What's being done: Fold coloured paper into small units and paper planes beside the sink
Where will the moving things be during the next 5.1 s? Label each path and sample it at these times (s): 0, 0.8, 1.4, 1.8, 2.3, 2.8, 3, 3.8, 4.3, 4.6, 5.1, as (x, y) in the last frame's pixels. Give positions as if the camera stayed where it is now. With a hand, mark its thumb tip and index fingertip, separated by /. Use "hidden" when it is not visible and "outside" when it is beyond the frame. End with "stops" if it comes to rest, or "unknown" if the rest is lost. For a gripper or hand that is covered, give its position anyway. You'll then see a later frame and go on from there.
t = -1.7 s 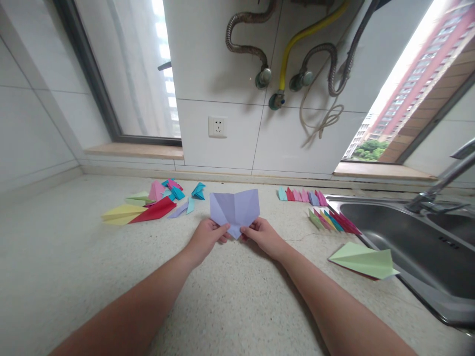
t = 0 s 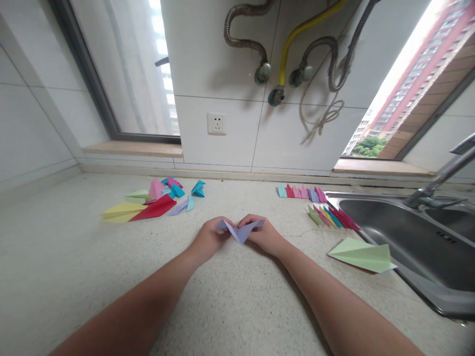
lavender paper plane: (240, 233) (236, 240) (235, 235) (235, 209) (235, 208) (233, 207) (232, 206) (251, 211) (252, 211) (250, 211) (244, 209)
right hand: (240, 234)/(240, 229) (240, 236)/(244, 227) (241, 233)/(244, 224) (242, 224)/(241, 222) (242, 224)/(242, 222) (243, 223)/(245, 222) (240, 227)/(240, 226) stops

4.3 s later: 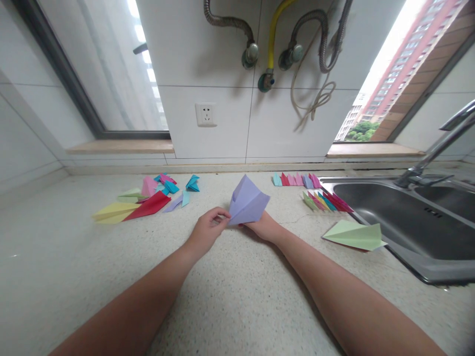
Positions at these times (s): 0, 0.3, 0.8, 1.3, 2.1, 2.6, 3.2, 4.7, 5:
left hand: (230, 219)/(229, 217) (229, 217)/(226, 214) (231, 220)/(225, 216) (233, 221)/(231, 216) (232, 222)/(231, 217) (233, 223)/(233, 217) (227, 218)/(227, 212) (222, 212)/(222, 207) (221, 210)/(222, 208)
right hand: (237, 221)/(235, 221) (237, 221)/(234, 219) (236, 219)/(234, 220) (237, 214)/(236, 216) (237, 214)/(237, 216) (237, 216)/(240, 219) (241, 209)/(241, 210) (254, 197)/(255, 193) (256, 196)/(259, 188)

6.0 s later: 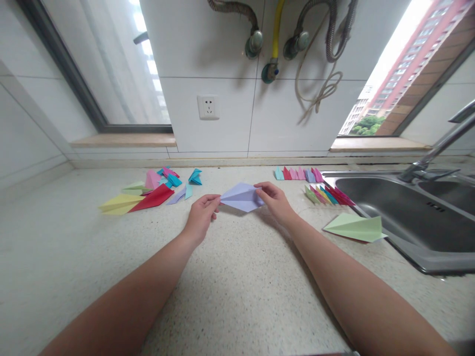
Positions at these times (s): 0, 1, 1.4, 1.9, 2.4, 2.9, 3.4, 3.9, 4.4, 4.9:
right hand: (258, 191)/(255, 188) (260, 188)/(256, 188) (264, 185)/(256, 187) stops

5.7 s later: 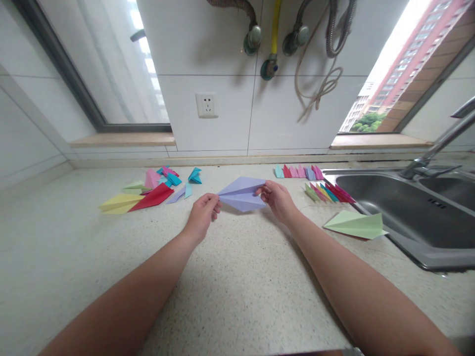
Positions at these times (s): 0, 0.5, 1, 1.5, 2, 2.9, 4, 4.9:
lavender paper plane: (243, 194) (243, 192) (243, 191) (244, 192) (244, 193) (242, 200) (255, 209) (312, 272)
left hand: (218, 197)/(219, 202) (219, 198)/(220, 200) (220, 198)/(221, 200) (220, 198)/(221, 200) (220, 198)/(221, 198) (219, 198)/(221, 193) (235, 214)/(236, 210) (275, 263)/(272, 257)
right hand: (265, 182)/(261, 188) (267, 182)/(260, 188) (267, 182)/(261, 189) (268, 182)/(259, 187) (268, 182)/(258, 184) (256, 192)/(251, 190) (271, 201)/(267, 197) (375, 286)/(351, 256)

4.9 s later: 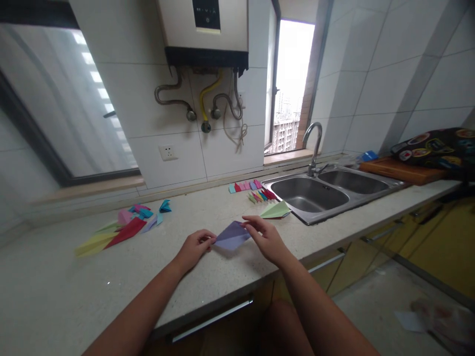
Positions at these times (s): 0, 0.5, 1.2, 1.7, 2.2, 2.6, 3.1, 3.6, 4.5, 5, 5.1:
lavender paper plane: (232, 235) (219, 226) (232, 203) (250, 201) (268, 208) (269, 207) (272, 208) (279, 207) (277, 212) stops
left hand: (217, 240)/(217, 239) (213, 238)/(212, 237) (231, 220)/(232, 217) (245, 212)/(243, 214) (256, 213)/(256, 214) (257, 211)/(256, 213) (258, 212)/(258, 213) (267, 210)/(266, 211) (264, 214)/(263, 215) stops
right hand: (248, 227)/(243, 219) (284, 224)/(279, 222) (296, 221)/(291, 221) (297, 217)/(293, 218) stops

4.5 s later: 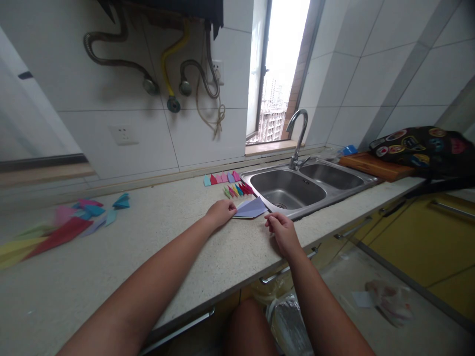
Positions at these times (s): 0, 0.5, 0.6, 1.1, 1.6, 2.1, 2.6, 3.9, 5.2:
lavender paper plane: (251, 209) (251, 209) (251, 209) (253, 207) (253, 207) (248, 209) (249, 209) (241, 207) (241, 207)
left hand: (236, 211)/(236, 212) (235, 215)/(235, 215) (236, 215)/(236, 214) (237, 213)/(237, 213) (229, 217)/(231, 216) (230, 216)/(231, 216) (227, 217)/(226, 213) (143, 227)/(151, 218) (128, 206)/(129, 198)
right hand: (270, 217)/(266, 218) (270, 217)/(266, 218) (270, 217)/(266, 218) (270, 216)/(266, 218) (266, 206)/(267, 196) (259, 199)/(258, 191) (262, 201)/(262, 190) (171, 220)/(164, 221) (172, 218)/(167, 219)

